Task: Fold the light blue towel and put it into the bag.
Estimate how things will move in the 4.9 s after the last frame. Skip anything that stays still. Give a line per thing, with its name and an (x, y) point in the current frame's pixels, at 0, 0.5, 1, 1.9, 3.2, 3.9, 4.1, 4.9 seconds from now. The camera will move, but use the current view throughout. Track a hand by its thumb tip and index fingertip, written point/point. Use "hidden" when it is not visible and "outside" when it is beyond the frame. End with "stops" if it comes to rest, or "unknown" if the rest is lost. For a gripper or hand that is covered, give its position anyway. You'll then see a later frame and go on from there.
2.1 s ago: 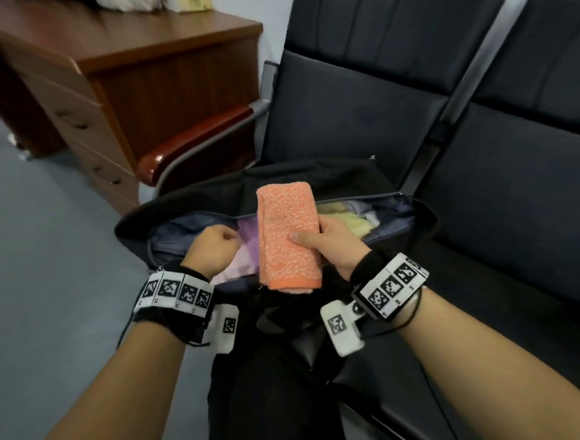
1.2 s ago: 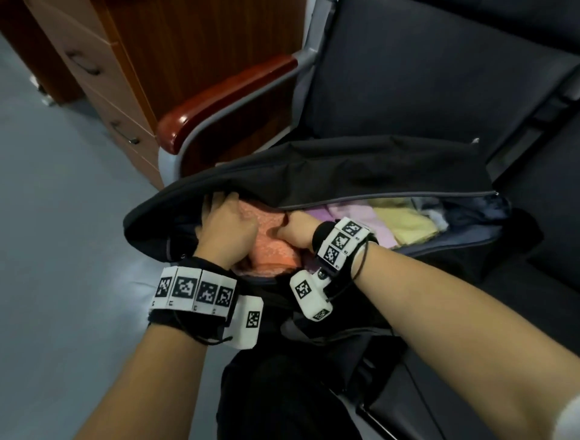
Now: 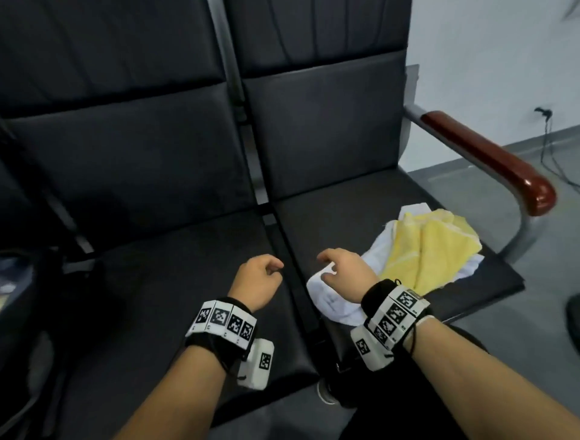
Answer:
light blue towel: (367, 269) (372, 265) (349, 230) (234, 277) (139, 339) (162, 358) (92, 389) (65, 366)
yellow towel with white trim: (430, 249) (430, 249) (428, 248) (373, 291) stops
left hand: (277, 275)/(285, 266) (331, 305)/(334, 298) (280, 200)/(285, 199) (174, 219)/(185, 226) (104, 272)/(106, 270) (114, 352)/(122, 362) (93, 367)/(95, 372) outside
right hand: (325, 275)/(317, 260) (358, 293)/(344, 278) (366, 281)/(359, 266) (310, 269)/(311, 270) (172, 285)/(175, 290) (116, 362)/(108, 354) (140, 346)/(128, 348) (229, 276)/(213, 278)

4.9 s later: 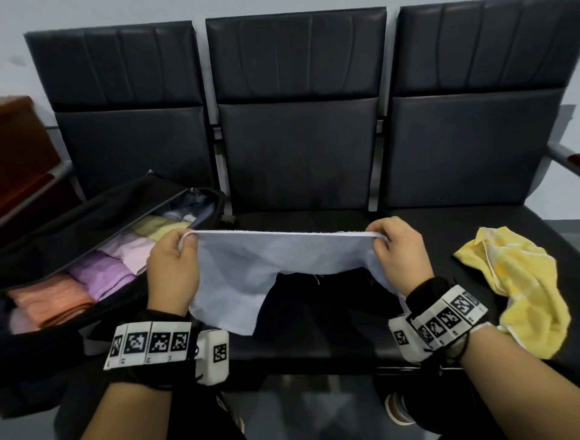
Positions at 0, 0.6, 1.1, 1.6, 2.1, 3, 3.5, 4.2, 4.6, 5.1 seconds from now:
light blue towel: (276, 257) (317, 288) (309, 263) (296, 249) (307, 292) (307, 298) (314, 307) (303, 307) (274, 301) (280, 261)
left hand: (189, 233)/(198, 236) (324, 263)/(325, 266) (239, 223)/(242, 230) (219, 198)/(226, 203) (287, 256)/(295, 233) (291, 271)/(294, 261) (304, 269)/(314, 259) (289, 271)/(297, 264) (233, 239)/(240, 227) (180, 211)/(184, 201)
right hand: (378, 240)/(367, 237) (328, 262)/(321, 264) (391, 250)/(378, 245) (378, 237)/(360, 234) (338, 277)/(323, 270) (329, 263)/(329, 267) (307, 270)/(311, 272) (304, 303)/(315, 304) (334, 316)/(348, 313) (367, 251)/(370, 248)

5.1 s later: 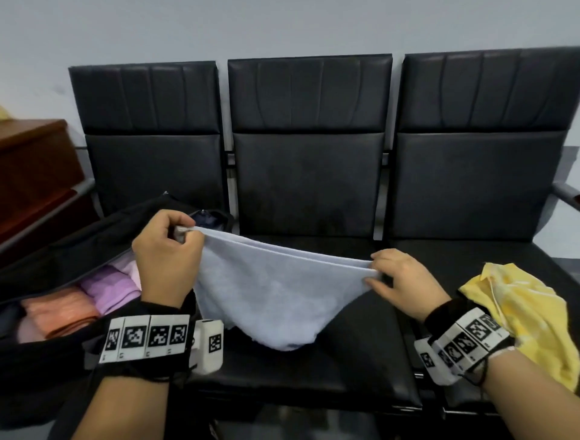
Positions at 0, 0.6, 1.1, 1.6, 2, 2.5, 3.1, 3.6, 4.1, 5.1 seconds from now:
light blue towel: (281, 286) (292, 265) (300, 291) (297, 248) (299, 332) (300, 327) (301, 322) (327, 336) (308, 331) (283, 332)
left hand: (189, 233)/(194, 224) (169, 217)/(175, 211) (202, 214)/(210, 209) (194, 239)/(204, 234) (203, 333)/(212, 330) (223, 300)/(232, 296) (231, 316)/(234, 306) (247, 335)/(258, 336) (261, 323)/(269, 319) (247, 334)/(255, 311)
right hand: (367, 281)/(370, 278) (404, 217)/(401, 220) (389, 203)/(385, 208) (398, 245)/(397, 248) (385, 321)/(386, 324) (371, 287)/(368, 288) (364, 311)/(370, 310) (392, 330)/(394, 333) (347, 308)/(336, 297) (301, 368)/(289, 356)

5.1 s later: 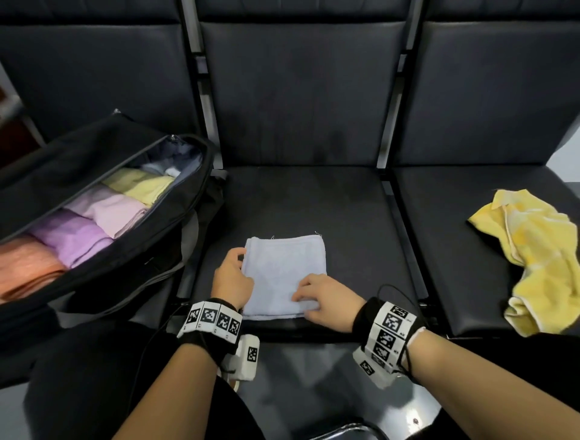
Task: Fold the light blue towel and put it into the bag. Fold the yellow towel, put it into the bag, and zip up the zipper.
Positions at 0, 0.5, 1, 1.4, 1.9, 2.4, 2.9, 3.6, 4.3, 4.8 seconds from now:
light blue towel: (284, 275) (285, 264) (285, 265) (288, 265) (304, 278) (302, 280) (300, 279) (239, 229) (132, 206) (119, 197)
left hand: (244, 280)/(251, 254) (298, 302)/(290, 296) (274, 286)/(284, 291) (261, 290)/(269, 290) (269, 278)/(259, 283) (266, 273)/(261, 271) (268, 278)/(272, 251) (234, 222)/(233, 203) (52, 176)/(40, 150) (79, 195)/(77, 178)
right hand: (306, 311)/(292, 299) (313, 300)/(298, 296) (303, 320)/(298, 294) (324, 289)/(316, 284) (338, 280)/(332, 271) (325, 270)/(333, 254) (322, 268)/(332, 258) (238, 232)/(238, 207) (115, 197)/(127, 194) (127, 198)/(118, 174)

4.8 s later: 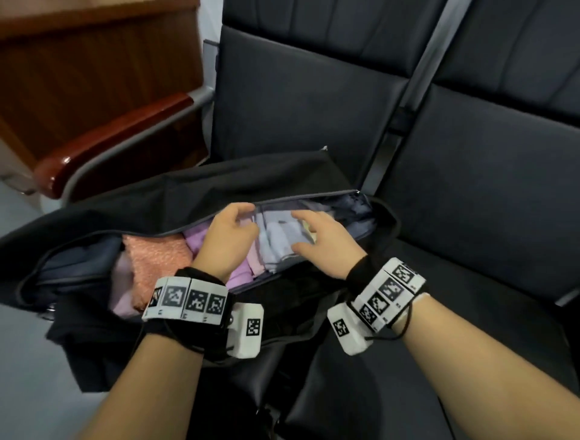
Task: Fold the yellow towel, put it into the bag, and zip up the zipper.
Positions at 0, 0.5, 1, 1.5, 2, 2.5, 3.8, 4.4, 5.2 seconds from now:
left hand: (253, 226)/(255, 205) (528, 363)/(546, 357) outside outside outside outside (401, 334)/(406, 355) outside (536, 342)/(563, 353)
right hand: (293, 246)/(291, 214) outside outside outside outside outside outside outside outside

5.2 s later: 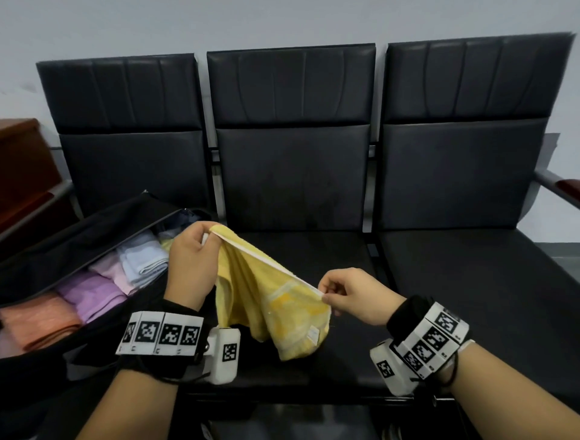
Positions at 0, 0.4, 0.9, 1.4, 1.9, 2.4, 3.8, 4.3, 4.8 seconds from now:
yellow towel with white trim: (272, 295) (266, 290) (285, 292) (287, 320) (283, 325) (282, 324) (269, 265) (285, 306) (285, 229)
left hand: (215, 231)/(226, 230) (208, 226)/(218, 224) (259, 242)/(270, 233) (291, 267)/(288, 251) (291, 273)/(291, 259) (274, 267)/(278, 259) (151, 214)/(160, 203) (186, 219)/(191, 217) (176, 226)/(188, 219)
right hand: (322, 298)/(321, 299) (326, 294)/(322, 294) (329, 256)/(314, 255) (287, 272)/(292, 275) (284, 271)/(288, 275) (280, 281)/(284, 284) (362, 214)/(364, 211) (362, 200)/(359, 201) (380, 214)/(376, 211)

